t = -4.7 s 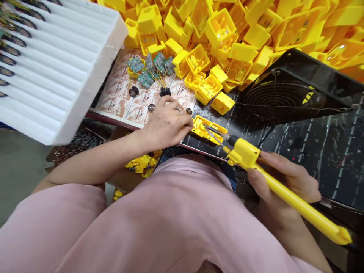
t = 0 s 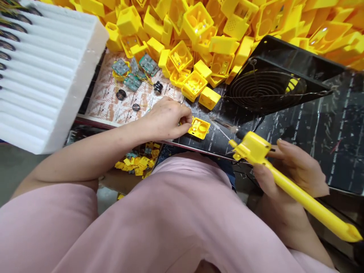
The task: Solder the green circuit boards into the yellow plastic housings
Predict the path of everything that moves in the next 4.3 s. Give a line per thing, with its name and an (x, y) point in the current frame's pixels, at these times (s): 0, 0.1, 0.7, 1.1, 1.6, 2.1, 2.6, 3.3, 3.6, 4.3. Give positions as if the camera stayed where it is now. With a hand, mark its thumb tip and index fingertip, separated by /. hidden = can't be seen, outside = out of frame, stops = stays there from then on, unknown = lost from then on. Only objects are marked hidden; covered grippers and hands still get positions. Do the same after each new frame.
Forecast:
yellow soldering gun: (267, 166) (262, 168) (246, 163) (255, 165) (257, 166) (246, 173) (243, 174) (258, 170) (281, 166) (264, 130)
left hand: (186, 123)/(185, 126) (184, 123)/(184, 127) (186, 122)/(185, 125) (186, 122)/(187, 125) (186, 122)/(186, 125) (189, 123)/(183, 126) (189, 123)/(186, 125) (189, 123)/(185, 125) (186, 130)/(193, 113) (184, 100)/(189, 77)
right hand: (248, 157)/(263, 143) (244, 162)/(262, 153) (226, 159)/(238, 162) (240, 159)/(247, 163) (237, 161)/(262, 144) (231, 170)/(236, 171) (228, 171)/(236, 174) (244, 167)/(249, 162) (257, 162)/(290, 150) (229, 135)/(230, 121)

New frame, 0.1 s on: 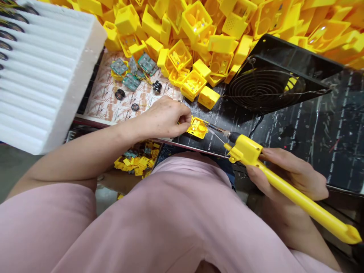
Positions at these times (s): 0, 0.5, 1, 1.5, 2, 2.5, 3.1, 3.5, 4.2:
yellow soldering gun: (262, 168) (246, 162) (255, 164) (257, 165) (246, 172) (243, 173) (258, 169) (281, 165) (263, 129)
left hand: (184, 123)/(184, 127) (185, 121)/(185, 125) (185, 122)/(186, 124) (186, 122)/(185, 125) (188, 122)/(183, 126) (188, 123)/(186, 124) (189, 123)/(185, 125) (186, 129)/(193, 112) (183, 99)/(188, 77)
right hand: (243, 162)/(261, 152) (226, 158)/(238, 161) (240, 158)/(247, 162) (237, 160)/(262, 143) (231, 169)/(236, 170) (228, 170)/(236, 173) (244, 166)/(249, 161) (257, 161)/(290, 149) (229, 134)/(229, 120)

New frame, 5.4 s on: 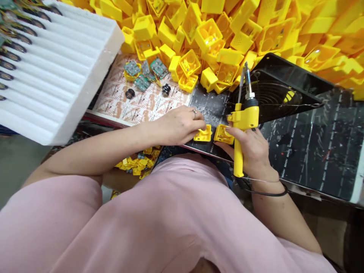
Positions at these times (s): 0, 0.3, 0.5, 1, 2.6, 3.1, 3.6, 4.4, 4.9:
yellow soldering gun: (240, 127) (234, 131) (214, 127) (239, 136) (226, 125) (269, 151) (228, 154) (227, 153) (240, 151)
yellow plastic housing: hidden (180, 122) (184, 130) (190, 124) stops
left hand: (198, 127)/(200, 128) (180, 130)/(188, 109) (182, 134)/(193, 120) (118, 67)/(121, 69) (175, 115)/(176, 120) (182, 115)/(182, 119) stops
right hand: (219, 139)/(224, 129) (211, 144)/(217, 131) (201, 144)/(201, 128) (219, 138)/(222, 137) (200, 139)/(204, 124) (297, 156)/(286, 130) (214, 149)/(221, 153) (214, 147)/(223, 153) (223, 148)/(233, 144)

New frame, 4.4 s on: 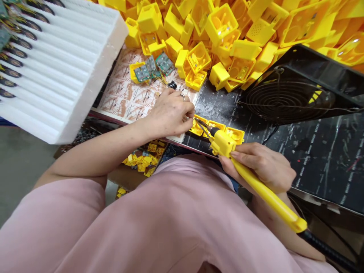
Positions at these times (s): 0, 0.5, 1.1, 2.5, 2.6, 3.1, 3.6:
yellow soldering gun: (237, 161) (252, 160) (258, 163) (263, 161) (269, 160) (241, 163) (270, 152)
left hand: (189, 118)/(187, 120) (189, 117)/(188, 118) (184, 117)/(183, 119) (185, 125)/(181, 129) stops
right hand: (221, 153)/(232, 161) (232, 154)/(244, 152) (239, 155)/(260, 145) (241, 159)/(255, 152) (241, 160)/(260, 148) (225, 161)/(224, 160) (242, 158)/(261, 139)

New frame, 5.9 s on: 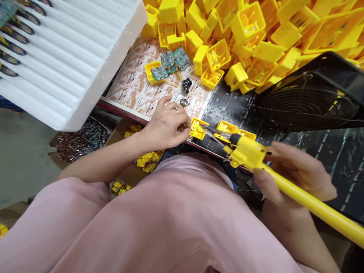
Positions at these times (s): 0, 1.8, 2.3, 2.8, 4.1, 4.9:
yellow soldering gun: (265, 171) (292, 155) (239, 124) (322, 173) (268, 168) (282, 171)
yellow plastic housing: (226, 131) (226, 131) (220, 127) (216, 127) stops
left hand: (186, 126)/(186, 129) (180, 95)/(183, 84) (187, 91)/(185, 97) (204, 98)/(199, 104) (207, 117)/(202, 121) (206, 117)/(202, 120)
right hand: (252, 163)/(267, 144) (256, 155)/(318, 133) (219, 135)/(222, 125) (309, 179)/(357, 139) (249, 156)/(265, 168) (261, 160)/(289, 148)

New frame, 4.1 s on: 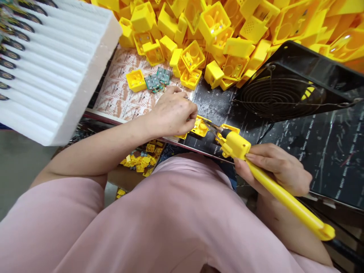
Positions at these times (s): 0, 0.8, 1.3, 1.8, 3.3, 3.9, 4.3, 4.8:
yellow soldering gun: (249, 162) (262, 163) (253, 172) (246, 170) hidden (230, 123) (237, 127) (228, 120)
yellow plastic housing: (227, 133) (227, 133) (227, 133) (227, 133) (227, 133) (213, 128) (215, 130) (205, 125)
left hand: (191, 118)/(188, 121) (190, 117)/(188, 120) (191, 122)/(187, 125) (190, 122)/(187, 124) (192, 125)/(198, 108) (148, 102)/(158, 93) (156, 73)/(156, 79) (195, 104)/(200, 110)
right hand: (232, 152)/(245, 162) (245, 154)/(264, 140) (234, 164)/(246, 169) (231, 166)/(240, 172) unknown

